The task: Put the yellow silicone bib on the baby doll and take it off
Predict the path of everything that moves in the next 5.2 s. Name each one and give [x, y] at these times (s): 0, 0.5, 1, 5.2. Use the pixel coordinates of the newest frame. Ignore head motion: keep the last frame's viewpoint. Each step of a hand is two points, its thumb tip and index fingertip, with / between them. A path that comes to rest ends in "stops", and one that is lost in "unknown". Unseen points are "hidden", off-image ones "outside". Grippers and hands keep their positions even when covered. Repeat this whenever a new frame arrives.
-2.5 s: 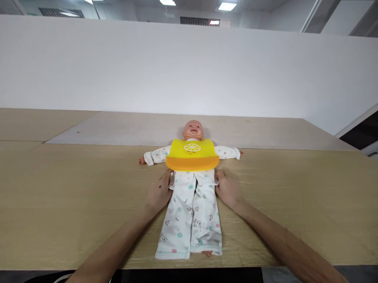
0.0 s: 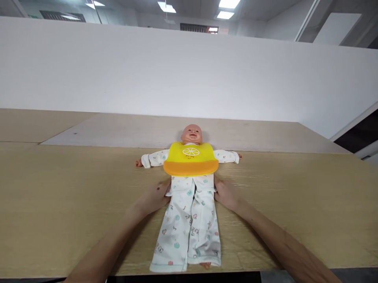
left hand: [171, 193]/[176, 185] [159, 174]/[155, 186] [144, 166]/[142, 159] [161, 205]/[155, 205]
right hand: [215, 190]/[211, 178] [226, 179]/[221, 171] [241, 163]/[240, 155] [217, 192]/[221, 193]

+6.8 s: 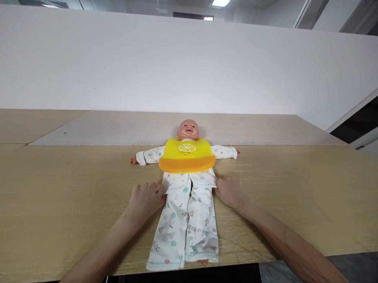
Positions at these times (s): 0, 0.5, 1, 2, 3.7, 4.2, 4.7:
left hand: [160, 192]/[158, 195] [148, 172]/[140, 180] unknown
right hand: [217, 185]/[219, 188] [235, 172]/[239, 176] [239, 158]/[244, 164] [239, 160]/[243, 164] [240, 155]/[242, 159] [203, 125]/[201, 135] [201, 128]/[193, 137]

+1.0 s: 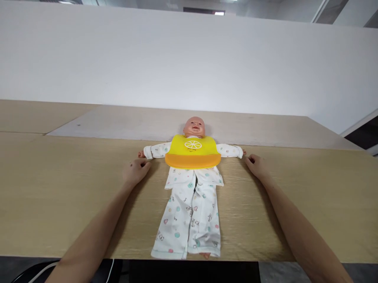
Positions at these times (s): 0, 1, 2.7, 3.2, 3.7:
right hand: [245, 157]/[249, 164] [244, 159]/[248, 164] [245, 155]/[247, 159] [209, 123]/[207, 133] [207, 125]/[198, 135]

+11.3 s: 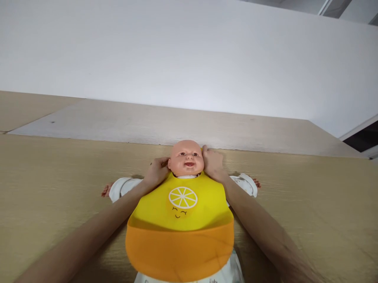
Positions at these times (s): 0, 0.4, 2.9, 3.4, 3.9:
yellow silicone bib: [181, 219] [181, 218] [307, 201] [312, 202] [312, 202]
baby doll in white pajamas: [185, 197] [185, 197] [185, 197] [185, 197] [191, 204]
left hand: [170, 167]/[177, 166] [170, 169]/[174, 168] [112, 161]/[115, 161] [127, 235]/[132, 241] [159, 195]/[161, 197]
right hand: [207, 156]/[204, 153] [207, 157]/[206, 154] [314, 168]/[315, 165] unknown

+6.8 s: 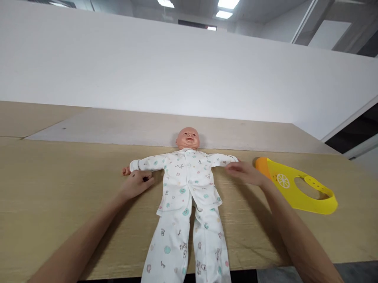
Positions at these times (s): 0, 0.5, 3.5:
left hand: [155, 178]/[144, 183] [119, 163]/[118, 166] [130, 163]/[130, 163]
right hand: [228, 171]/[225, 172] [284, 169]/[282, 169] [257, 170]/[257, 163]

